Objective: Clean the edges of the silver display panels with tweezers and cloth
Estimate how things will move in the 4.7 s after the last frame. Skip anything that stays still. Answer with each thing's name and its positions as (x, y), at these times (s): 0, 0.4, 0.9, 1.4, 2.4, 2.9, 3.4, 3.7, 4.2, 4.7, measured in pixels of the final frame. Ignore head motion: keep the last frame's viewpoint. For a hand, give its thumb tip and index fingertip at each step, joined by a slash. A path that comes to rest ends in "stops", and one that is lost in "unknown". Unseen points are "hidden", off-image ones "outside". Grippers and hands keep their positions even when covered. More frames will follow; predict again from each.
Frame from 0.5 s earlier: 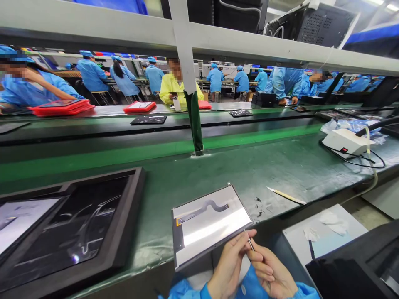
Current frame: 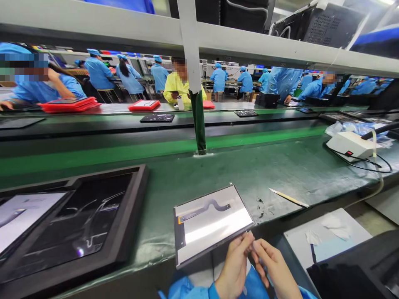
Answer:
metal tweezers: (254, 248) (252, 244) (251, 240) (251, 239) (260, 239) (268, 236) (277, 234) (294, 228) (271, 228) (268, 216)
left hand: (252, 232)/(254, 242) (254, 234)/(254, 240) (222, 258)/(224, 246) (211, 246)/(215, 225) (211, 246)/(214, 225) (211, 246)/(214, 226) (211, 245)/(214, 226) (210, 245)/(215, 225) (229, 236)/(231, 219) (258, 204)/(262, 209)
right hand: (253, 240)/(254, 259) (252, 245)/(253, 255) (253, 241)/(251, 252) (253, 238)/(249, 250) (262, 234)/(255, 246) (270, 230)/(261, 242) (278, 228)/(270, 239) (294, 223)/(286, 233) (271, 226)/(267, 235) (271, 216)/(265, 220)

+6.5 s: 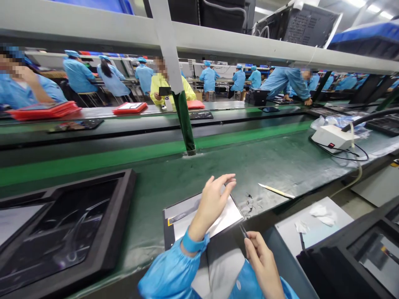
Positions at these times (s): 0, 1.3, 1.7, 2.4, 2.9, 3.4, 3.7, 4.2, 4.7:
metal tweezers: (246, 235) (236, 240) (236, 239) (235, 244) (236, 245) (237, 246) (237, 248) (238, 248) (239, 253)
left hand: (232, 183)/(236, 177) (198, 246)/(206, 228) (198, 246)/(206, 229) (208, 259)/(216, 251) (234, 231)/(241, 234) (236, 228)/(238, 238) (233, 234)/(238, 234) (234, 232)/(238, 239) (234, 233)/(237, 242)
right hand: (245, 238)/(242, 239) (236, 243)/(235, 246) (239, 242)/(236, 248) (236, 238)/(234, 248) (238, 240)/(237, 249) (235, 241)/(238, 260) (235, 242)/(240, 262) (236, 244)/(236, 263) (235, 247)/(238, 260)

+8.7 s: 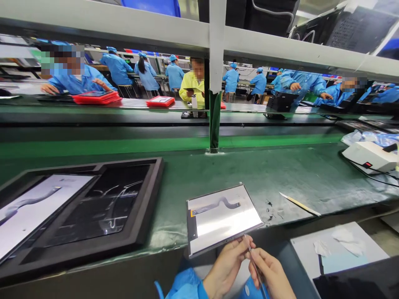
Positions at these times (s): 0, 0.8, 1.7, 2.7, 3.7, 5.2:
metal tweezers: (254, 261) (254, 262) (254, 262) (251, 255) (249, 255) (250, 263)

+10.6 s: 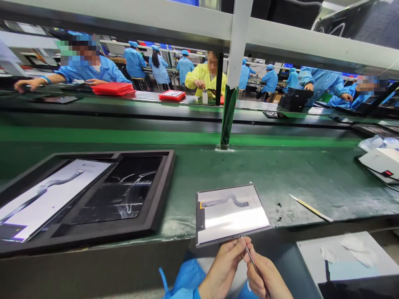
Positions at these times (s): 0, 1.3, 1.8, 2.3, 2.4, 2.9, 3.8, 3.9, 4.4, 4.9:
metal tweezers: (252, 258) (250, 245) (259, 243) (284, 237) (289, 237) (314, 224) (351, 217) (335, 214) (273, 223) (256, 236)
left hand: (246, 238)/(251, 242) (234, 237)/(240, 224) (233, 236)/(240, 223) (232, 236)/(239, 223) (233, 236)/(239, 223) (233, 236)/(240, 222) (235, 238)/(240, 223) (240, 235)/(243, 223) (246, 220)/(250, 229) (243, 213)/(246, 219)
right hand: (251, 246)/(246, 268) (255, 246)/(246, 258) (264, 244)/(251, 251) (288, 235)/(277, 243) (294, 234)/(283, 241) (318, 224)/(306, 227) (351, 214)/(339, 217) (340, 218)/(325, 221) (275, 221)/(272, 232) (260, 236)/(256, 244)

